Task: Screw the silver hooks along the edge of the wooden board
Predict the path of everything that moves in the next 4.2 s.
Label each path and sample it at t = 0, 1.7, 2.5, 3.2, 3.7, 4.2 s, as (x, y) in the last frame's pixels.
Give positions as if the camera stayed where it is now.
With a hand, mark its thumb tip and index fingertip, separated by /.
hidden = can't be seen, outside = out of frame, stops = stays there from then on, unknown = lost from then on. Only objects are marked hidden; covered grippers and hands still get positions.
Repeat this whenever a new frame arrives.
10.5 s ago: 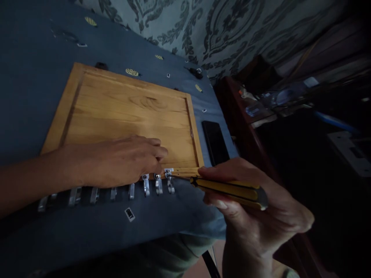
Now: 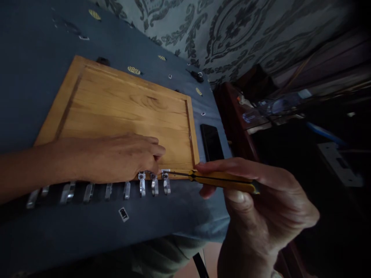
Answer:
yellow and black screwdriver: (217, 180) (225, 180) (218, 191) (218, 173) (225, 169) (218, 174)
left hand: (146, 173)/(150, 185) (147, 173)/(152, 186) (145, 172)/(145, 186) (155, 181)/(147, 188) (153, 180)/(150, 190) (149, 178)/(151, 187)
right hand: (219, 189)/(214, 172) (229, 178)/(225, 165) (210, 194)/(207, 171) (222, 173)/(216, 156) (241, 165)/(242, 157) (221, 170)/(214, 163)

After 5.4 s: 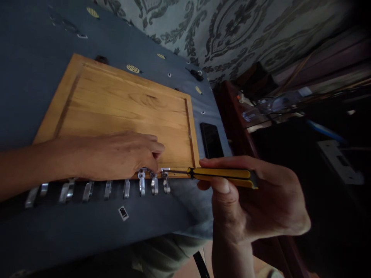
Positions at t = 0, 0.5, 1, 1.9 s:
yellow and black screwdriver: (214, 175) (226, 184) (238, 193) (216, 180)

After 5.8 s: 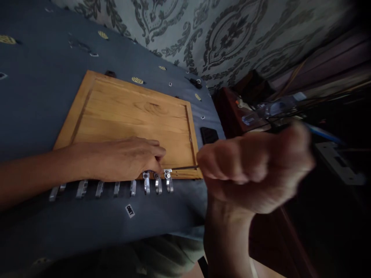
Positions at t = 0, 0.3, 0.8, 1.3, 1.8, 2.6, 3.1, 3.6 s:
yellow and black screwdriver: (223, 164) (224, 170) (215, 167) (209, 168) (208, 167) (200, 165) (201, 166) (238, 184)

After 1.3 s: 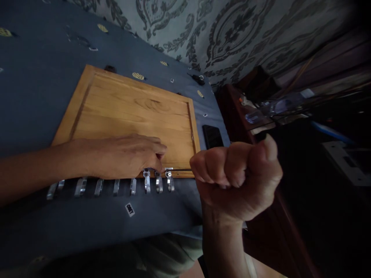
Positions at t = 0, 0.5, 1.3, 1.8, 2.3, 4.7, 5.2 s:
yellow and black screwdriver: (214, 168) (214, 167) (205, 164) (207, 165) (246, 185) outside outside
left hand: (157, 176)/(150, 183) (154, 170)/(154, 182) (153, 174)/(150, 181) (152, 170)/(153, 180) (153, 173)/(155, 182) unknown
right hand: (248, 121)/(248, 183) (229, 124)/(212, 172) (228, 118)/(232, 179) (222, 121)/(233, 176) (294, 146)/(295, 205) unknown

